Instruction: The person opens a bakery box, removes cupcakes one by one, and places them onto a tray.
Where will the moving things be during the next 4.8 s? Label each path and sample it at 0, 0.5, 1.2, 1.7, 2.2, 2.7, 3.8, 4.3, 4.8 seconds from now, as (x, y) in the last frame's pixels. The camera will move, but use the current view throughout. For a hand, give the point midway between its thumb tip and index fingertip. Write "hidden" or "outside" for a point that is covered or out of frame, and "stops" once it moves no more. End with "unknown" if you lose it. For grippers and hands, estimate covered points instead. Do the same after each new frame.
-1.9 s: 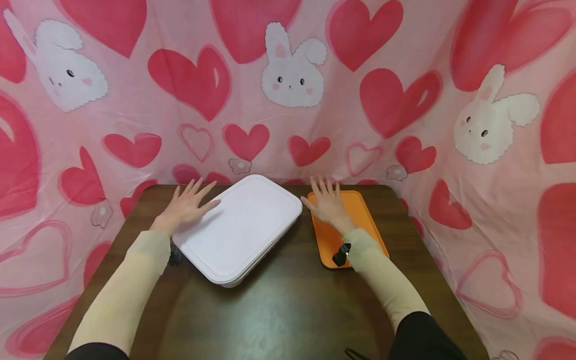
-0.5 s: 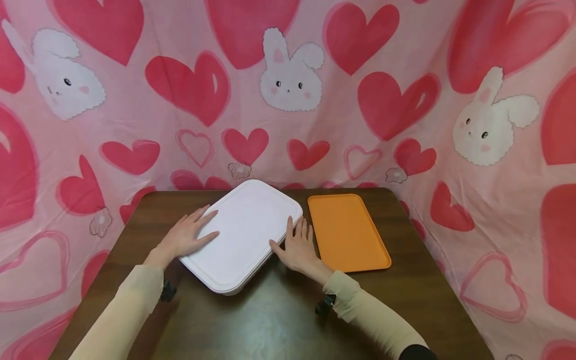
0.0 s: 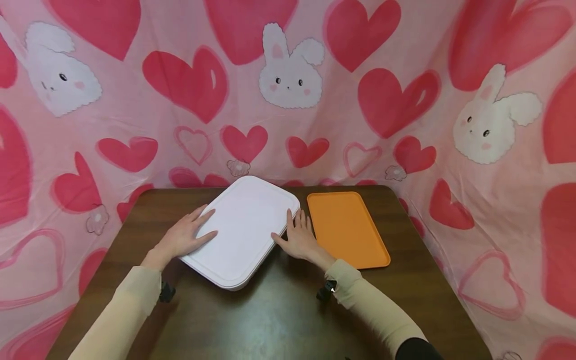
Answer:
white plastic lid: (240, 229) (241, 227) (242, 224) (242, 222) (247, 223) (245, 223) (246, 223) (252, 221) (258, 222)
white plastic box: (241, 237) (242, 235) (243, 232) (243, 230) (248, 231) (246, 231) (247, 231) (254, 229) (258, 230)
left hand: (211, 223) (211, 225) (212, 226) (212, 231) (217, 239) (217, 219) (222, 220) (228, 219) unknown
right hand: (279, 222) (280, 216) (279, 210) (279, 204) (279, 199) (280, 207) (278, 216) (283, 215) (290, 214)

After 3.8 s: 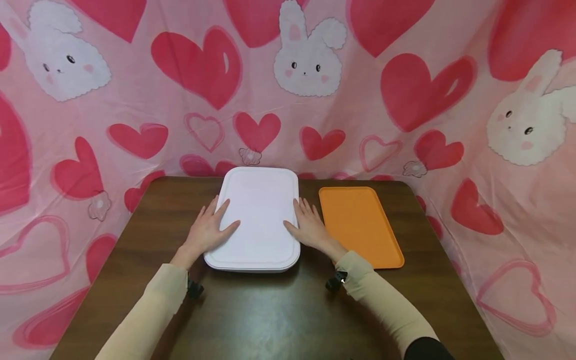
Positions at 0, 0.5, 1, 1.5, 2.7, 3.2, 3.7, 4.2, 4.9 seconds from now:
white plastic lid: (256, 216) (262, 215) (268, 216) (270, 216) (269, 216) (269, 216) (270, 216) (269, 216) (258, 209)
white plastic box: (256, 224) (263, 222) (268, 223) stops
right hand: (289, 211) (294, 209) (301, 209) (304, 210) (314, 200) (311, 203) (307, 208) (307, 203) (302, 199)

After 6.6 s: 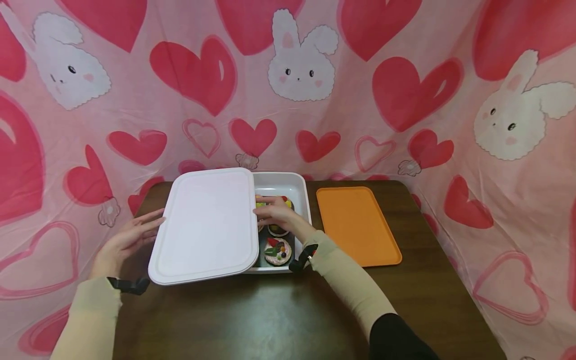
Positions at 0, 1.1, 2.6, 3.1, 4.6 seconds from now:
white plastic lid: (206, 223) (188, 228) (172, 226) (174, 233) (178, 235)
left hand: (161, 216) (141, 223) (137, 224) (147, 231) (154, 236)
right hand: (251, 206) (234, 207) (201, 225) (199, 230) (202, 244)

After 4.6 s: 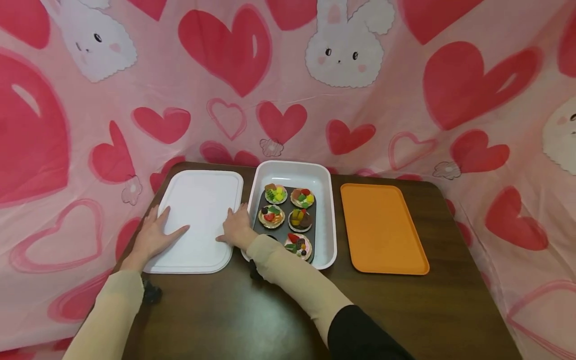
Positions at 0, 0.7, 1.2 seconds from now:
left hand: (173, 218) (178, 216) (216, 220)
right hand: (219, 231) (218, 205) (239, 195)

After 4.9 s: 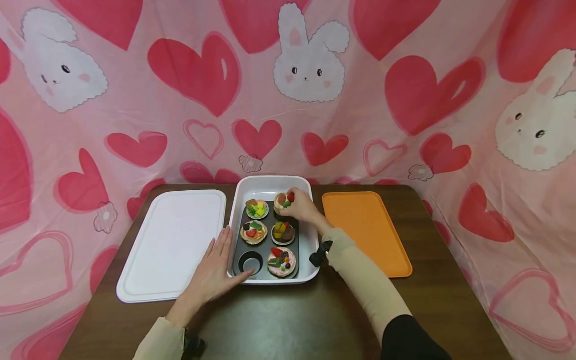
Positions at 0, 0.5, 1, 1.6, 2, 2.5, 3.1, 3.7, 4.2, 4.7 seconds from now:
cupcake with red and yellow fruit and biscuit: (285, 201) (288, 196) (294, 192) (309, 193) (316, 195) (327, 197) (342, 199) (359, 200) (367, 201) (371, 202)
right hand: (281, 205) (282, 199) (291, 192) (306, 193) (314, 194) (324, 195) (339, 197) (359, 199) (368, 200) (372, 201)

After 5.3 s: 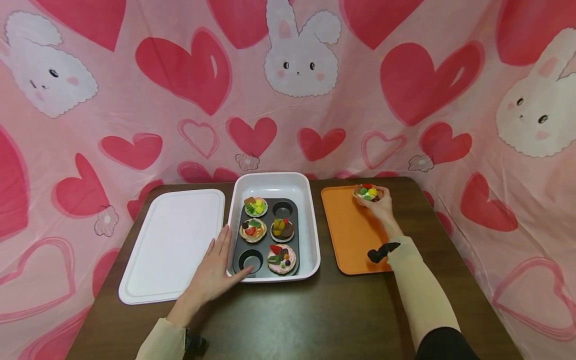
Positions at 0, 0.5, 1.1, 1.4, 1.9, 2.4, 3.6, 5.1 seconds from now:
right hand: (369, 192) (369, 192) (368, 194) (368, 194) (368, 194) (373, 196) (318, 214) (278, 231)

